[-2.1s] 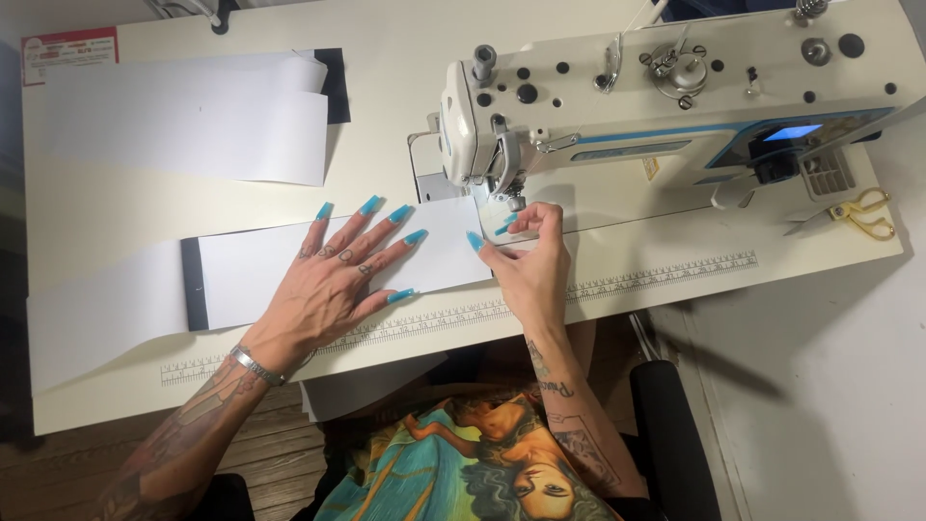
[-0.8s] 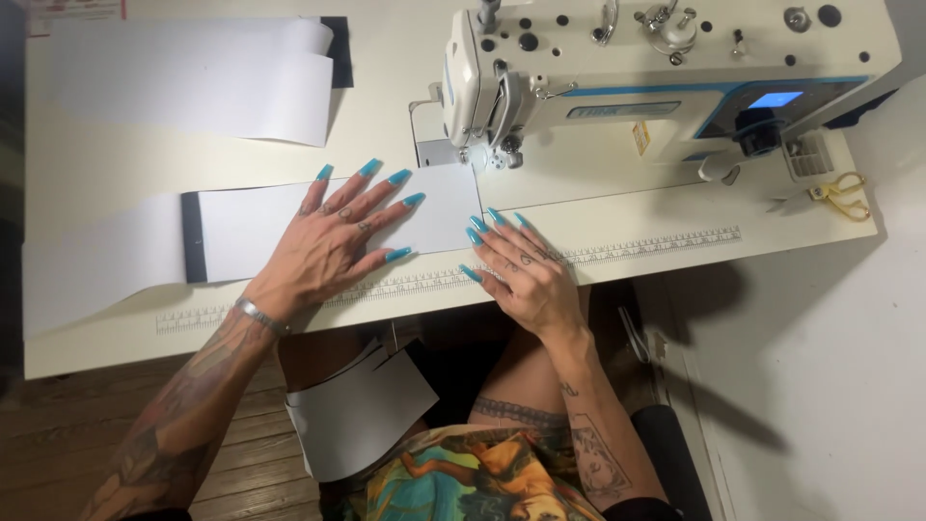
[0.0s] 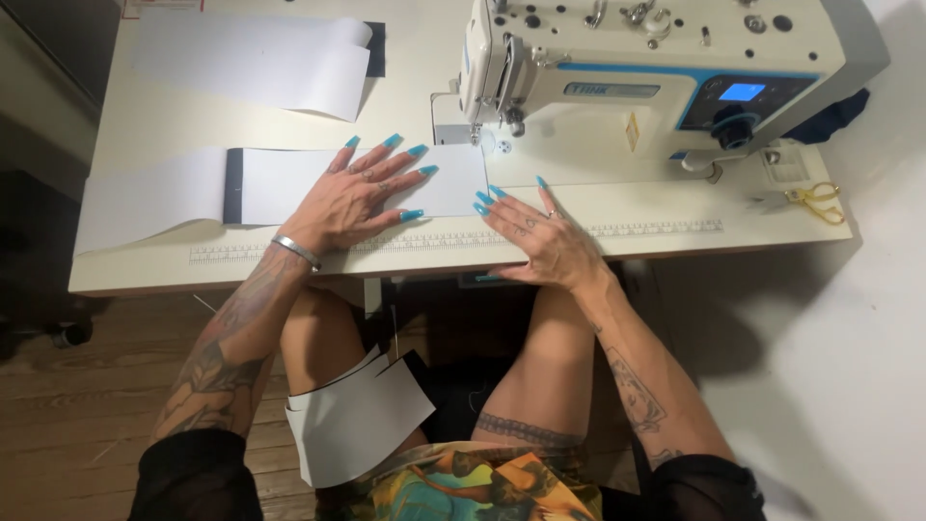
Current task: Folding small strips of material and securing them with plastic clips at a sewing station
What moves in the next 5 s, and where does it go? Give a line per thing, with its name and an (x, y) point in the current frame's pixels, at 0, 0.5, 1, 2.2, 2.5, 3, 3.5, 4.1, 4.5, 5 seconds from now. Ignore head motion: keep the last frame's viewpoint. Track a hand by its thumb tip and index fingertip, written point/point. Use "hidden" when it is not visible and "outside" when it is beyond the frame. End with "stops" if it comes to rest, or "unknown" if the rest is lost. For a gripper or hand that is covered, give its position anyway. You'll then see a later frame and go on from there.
white fabric strip with black backing: (289, 185) (289, 185) (289, 185) (289, 185) (289, 185) (289, 185) (282, 188) (273, 204) (232, 178) (242, 146)
left hand: (419, 213)/(430, 172) (415, 228)/(431, 181) (422, 222)/(428, 179) (420, 213)/(429, 170) (419, 221)/(434, 176) (422, 201)/(431, 160) (420, 203)/(431, 158) (391, 220)/(408, 175) (340, 192)/(353, 151) (339, 172)/(355, 141)
right hand: (489, 280)/(482, 219) (493, 284)/(484, 223) (492, 284)/(486, 229) (493, 279)/(487, 218) (497, 279)/(486, 221) (493, 277)/(485, 208) (496, 276)/(486, 211) (470, 273)/(461, 224) (409, 256)/(404, 198) (413, 220)/(409, 178)

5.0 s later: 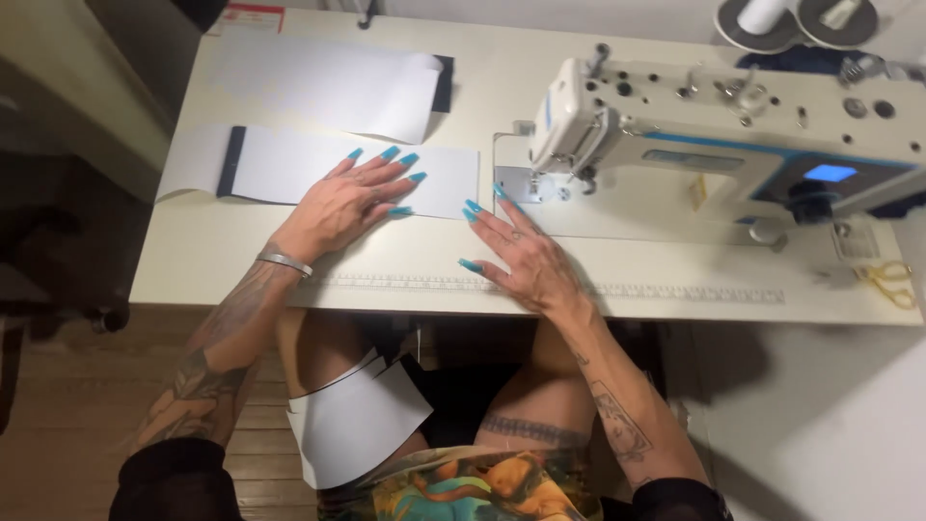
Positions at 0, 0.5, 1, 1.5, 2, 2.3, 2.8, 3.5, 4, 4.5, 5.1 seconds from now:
white fabric strip with black backing: (307, 166) (341, 175) (329, 167) stops
thin white thread: hidden hidden hidden hidden hidden hidden hidden (532, 206) (558, 236) (535, 228) (547, 197)
left hand: (406, 208)/(423, 178) (481, 209)/(497, 175) (471, 223)/(475, 199) (464, 217)/(469, 199) (468, 219)/(472, 204) (469, 218)/(472, 203) (467, 218)/(471, 203) (545, 172)/(552, 189) (553, 186)/(536, 181) (515, 256)/(499, 257) (554, 171)/(553, 170)
right hand: (473, 264)/(472, 220) (547, 215)/(582, 204) (533, 195)/(558, 202) (534, 225)/(578, 200) (530, 212)/(581, 182) (535, 220)/(586, 195) (523, 206)/(561, 178) (522, 224)/(534, 220) (559, 272)/(565, 270) (557, 211)/(541, 194) (541, 228)/(527, 225)

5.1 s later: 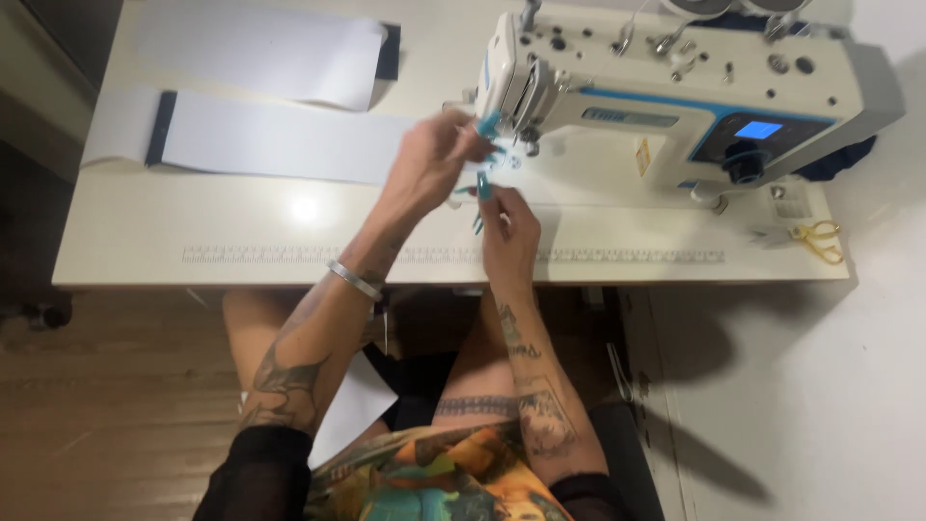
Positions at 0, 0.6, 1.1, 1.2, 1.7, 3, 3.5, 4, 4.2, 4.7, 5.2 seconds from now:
thin white thread: (488, 166) (475, 166) (478, 181) (478, 154) (488, 150) (489, 144) (492, 191) (471, 245) (453, 297) (448, 303) (372, 213)
left hand: (490, 138)/(492, 139) (453, 139)/(468, 155) (465, 164)/(472, 172) (465, 154)/(472, 159) (466, 137)/(474, 133) (459, 136)/(466, 134) (472, 159)/(474, 138) (479, 195)/(480, 202) (469, 240)/(469, 241) (429, 306)/(439, 303) (363, 217)/(372, 219)
right hand: (484, 198)/(471, 197) (495, 194)/(474, 211) (513, 255)/(511, 259) (494, 228)/(513, 213) (506, 177)/(504, 193) (493, 165)/(497, 181) (487, 223)/(485, 249) (451, 285)/(460, 302) (455, 329)/(462, 348) (526, 294)/(531, 269) (501, 182)/(507, 183)

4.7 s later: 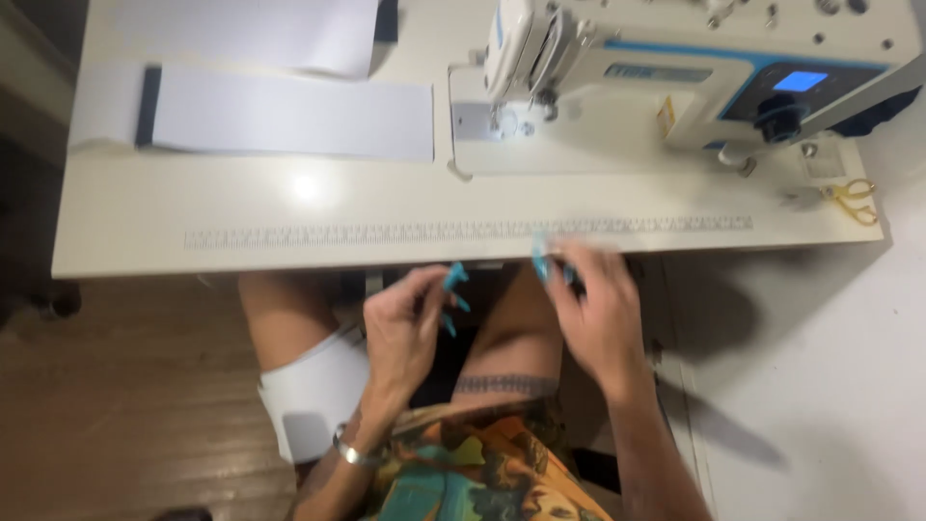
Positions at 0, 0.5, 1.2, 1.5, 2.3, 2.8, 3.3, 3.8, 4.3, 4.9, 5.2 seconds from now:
gold-handled scissors: (839, 198) (839, 198) (839, 198) (839, 198) (839, 198) (839, 198) (839, 198) (839, 198) (848, 206) (837, 218) (836, 219)
thin white thread: (466, 275) (381, 180) (379, 184) (377, 183) (442, 252) (538, 203) (565, 246) (556, 289) (580, 275) (619, 341) (629, 348)
left hand: (446, 279)/(456, 276) (372, 185)/(382, 186) (371, 183)/(379, 184) (371, 184)/(377, 184) (433, 266)/(437, 263) (390, 198)/(390, 157) (556, 244)/(567, 231) (528, 278)/(537, 281) (548, 262)/(540, 274) (593, 313)/(571, 319) (616, 332)/(579, 333)
right hand: (549, 264)/(554, 238) (518, 142)/(525, 143) (491, 184)/(528, 136) (425, 244)/(451, 173) (449, 280)/(437, 241) (553, 210)/(539, 220) (606, 250)/(578, 265) (910, 231)/(891, 184) (901, 220)/(868, 209) (862, 243)/(861, 228) (855, 259)/(859, 233)

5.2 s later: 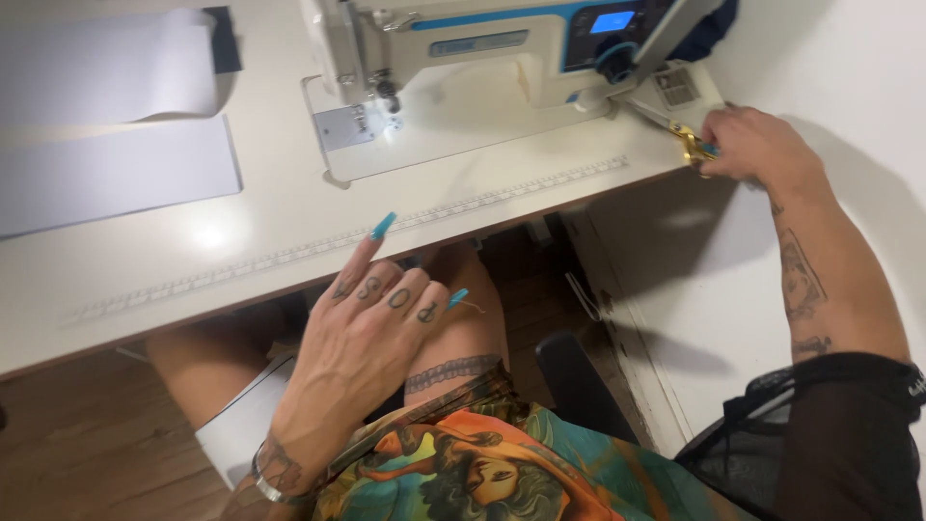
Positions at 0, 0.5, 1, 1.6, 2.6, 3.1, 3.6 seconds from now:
gold-handled scissors: (684, 136) (646, 195) (441, 313) (509, 255) (641, 140) (636, 129) (636, 129)
thin white thread: (473, 304) (438, 257) (418, 242) (398, 245) (291, 236) (339, 225) (294, 221)
left hand: (456, 292)/(425, 303) (383, 261)/(387, 256) (384, 260)/(389, 245) (360, 275)/(379, 257) (278, 245)/(309, 287) (323, 247)/(339, 263) (287, 251)/(287, 229)
right hand: (710, 168)/(709, 143) (647, 232)/(660, 226) (456, 326)/(451, 359) (506, 290)/(507, 282) (641, 121)/(649, 116) (327, 216)/(308, 208) (289, 210)/(288, 203)

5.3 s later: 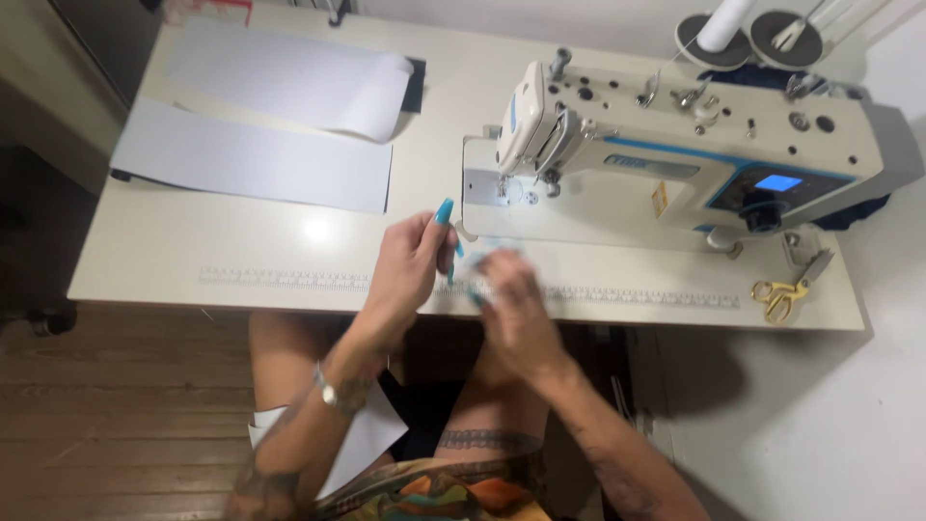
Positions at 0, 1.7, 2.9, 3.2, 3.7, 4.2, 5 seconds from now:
thin white thread: (456, 224) hidden (496, 198) (484, 214) (488, 226) (555, 248) (555, 338)
right hand: (474, 296)/(474, 272) (554, 282)/(562, 245) (513, 233)/(497, 254) (520, 241)/(547, 241) (533, 248)/(489, 234) (555, 229)/(552, 224) (580, 297)/(564, 305)

